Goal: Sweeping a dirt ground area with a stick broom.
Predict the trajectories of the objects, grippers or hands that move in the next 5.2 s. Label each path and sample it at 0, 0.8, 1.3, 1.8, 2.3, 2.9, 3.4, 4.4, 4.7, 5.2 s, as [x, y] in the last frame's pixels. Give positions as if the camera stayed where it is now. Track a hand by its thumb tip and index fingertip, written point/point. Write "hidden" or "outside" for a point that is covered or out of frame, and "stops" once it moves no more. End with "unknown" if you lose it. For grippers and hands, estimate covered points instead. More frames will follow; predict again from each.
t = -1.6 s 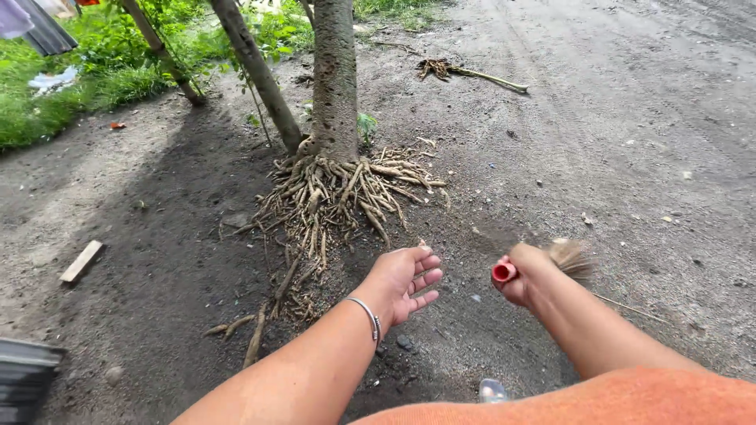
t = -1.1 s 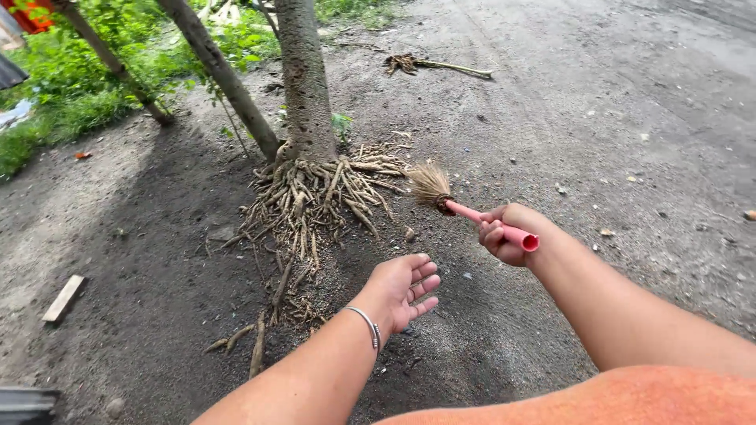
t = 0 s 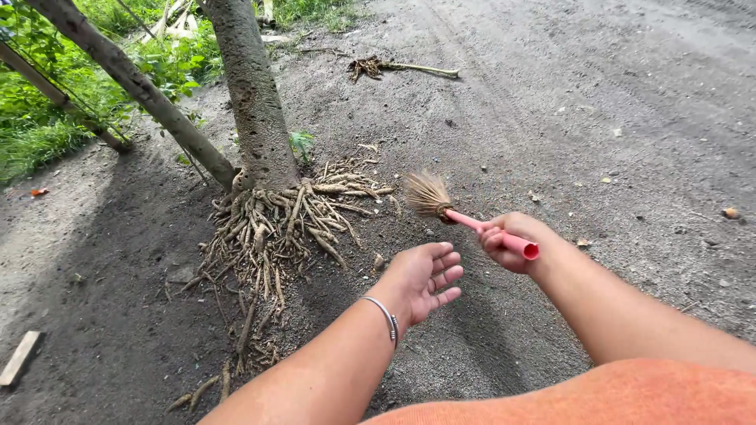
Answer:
stick broom with pink handle: [456, 217] [512, 161] [579, 200] [581, 209] [733, 298] outside outside outside outside outside
left hand: [445, 246]/[454, 250] [453, 227]/[460, 231] [484, 220]/[490, 225] [535, 226]/[542, 232] [560, 250]/[570, 256] outside outside outside outside outside
right hand: [486, 225]/[477, 228] [523, 169]/[516, 166] [587, 198]/[591, 194] [616, 230]/[608, 230] [697, 315]/[702, 315] outside outside outside outside outside

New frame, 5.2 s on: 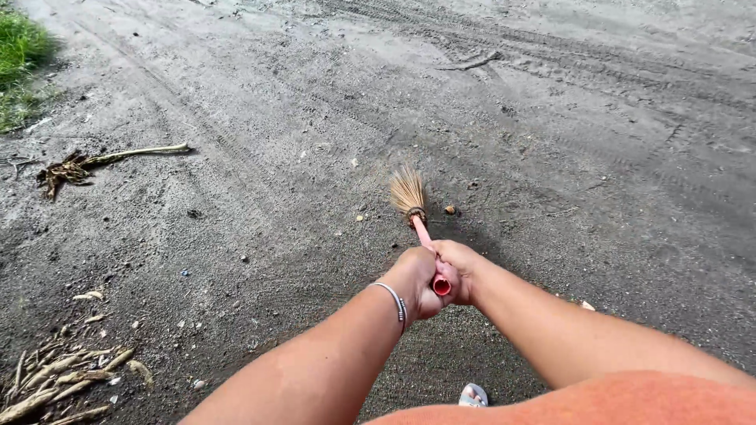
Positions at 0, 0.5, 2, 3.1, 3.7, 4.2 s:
stick broom with pink handle: [418, 224] [544, 217] outside outside outside outside
left hand: [435, 252]/[445, 256] [469, 263]/[460, 280] outside unknown
right hand: [423, 248]/[425, 256] [463, 255]/[460, 264] outside outside outside outside

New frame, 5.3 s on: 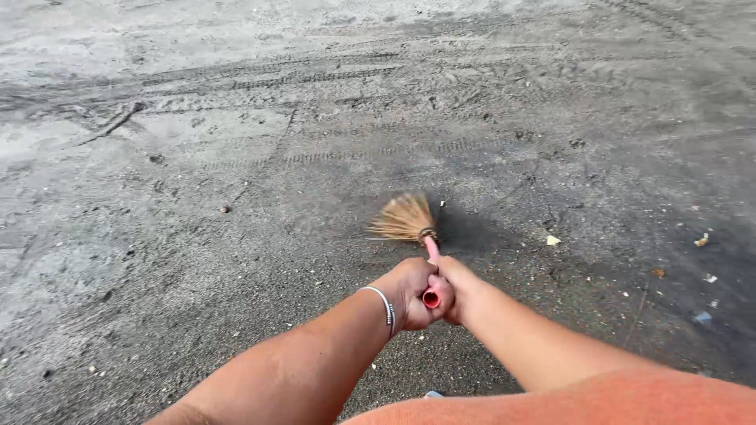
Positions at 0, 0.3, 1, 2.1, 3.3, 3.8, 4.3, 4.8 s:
stick broom with pink handle: [430, 243] [519, 197] [148, 164] [184, 122] [407, 133] [531, 71] [453, 66] [596, 39]
left hand: [438, 267]/[441, 269] [435, 235]/[425, 246] [194, 177]/[208, 177] [222, 132]/[234, 133] [419, 150]/[427, 151] [514, 108]/[522, 113] [489, 83]/[495, 83] [542, 59]/[543, 57]
right hand: [426, 259]/[420, 270] [443, 221]/[430, 238] [185, 180]/[185, 196] [211, 139]/[222, 142] [406, 140]/[405, 151] [505, 109]/[512, 116] [471, 81]/[483, 89] [536, 67]/[536, 68]

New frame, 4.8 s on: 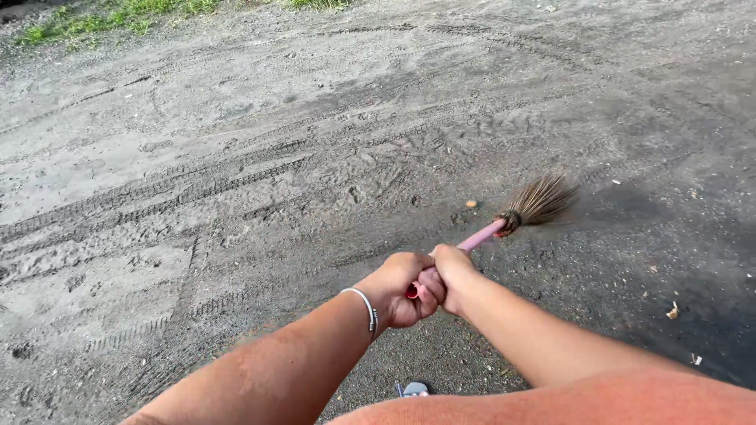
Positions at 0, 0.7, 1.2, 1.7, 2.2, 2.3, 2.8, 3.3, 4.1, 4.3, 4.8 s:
stick broom with pink handle: [497, 226] [665, 288] outside outside outside outside outside outside outside outside outside
left hand: [437, 261]/[435, 268] [695, 323]/[723, 330] outside outside outside outside outside outside outside outside outside
right hand: [434, 255]/[433, 260] [664, 303]/[667, 322] [724, 389]/outside outside outside outside outside outside outside outside outside

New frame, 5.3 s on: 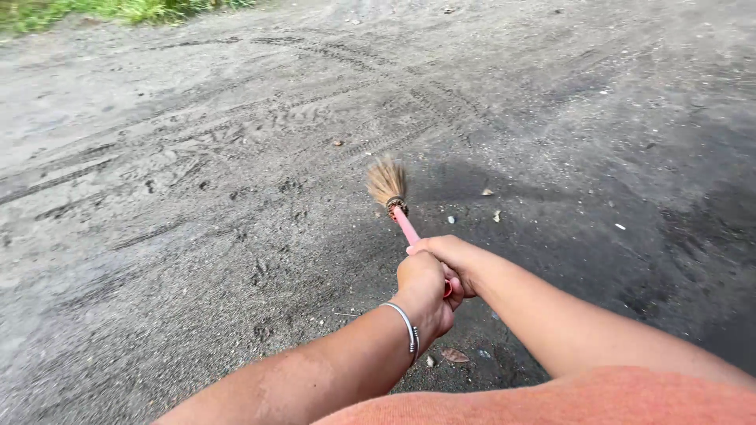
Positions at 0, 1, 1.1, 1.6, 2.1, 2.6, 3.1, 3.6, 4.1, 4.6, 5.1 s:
stick broom with pink handle: [399, 215] outside outside outside outside outside outside outside outside outside outside
left hand: [433, 260]/[444, 261] outside outside outside outside outside outside outside outside outside outside
right hand: [410, 248]/[418, 265] outside outside outside outside outside outside outside outside outside outside

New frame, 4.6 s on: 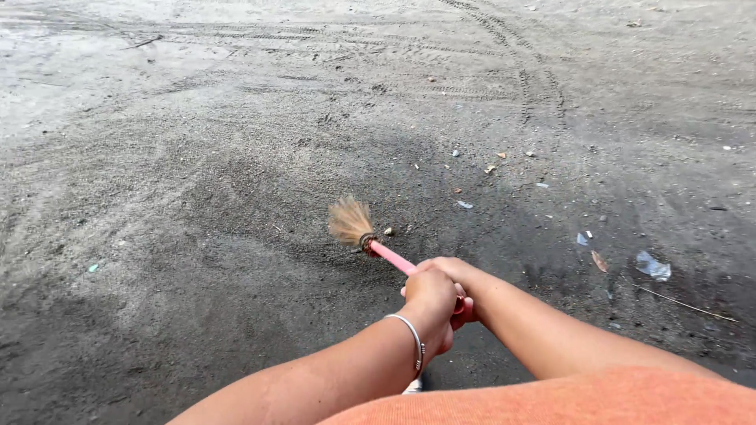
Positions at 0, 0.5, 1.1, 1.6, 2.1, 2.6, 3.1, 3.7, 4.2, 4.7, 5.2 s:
stick broom with pink handle: [378, 248] [489, 194] [542, 171] [651, 98] [503, 92] [514, 104] [563, 71] [754, 96] [614, 51] [532, 46] outside
left hand: [442, 279]/[453, 285] [485, 236]/[496, 241] [583, 190]/[594, 192] [639, 134]/[646, 140] [541, 84]/[548, 100] [545, 98]/[540, 112] [601, 71]/[597, 83] outside/[748, 108] [661, 51]/[661, 68] [559, 37]/[558, 45] [519, 0]/[515, 12]
right hand: [423, 268]/[436, 286] [475, 226]/[481, 239] [553, 190]/[577, 197] [608, 139]/[623, 148] [508, 120]/[513, 133] [513, 119]/[512, 138] [562, 106]/[557, 116] [702, 121]/[688, 130] [613, 84]/[614, 94] [528, 58]/[527, 66] [492, 30]/[491, 35]

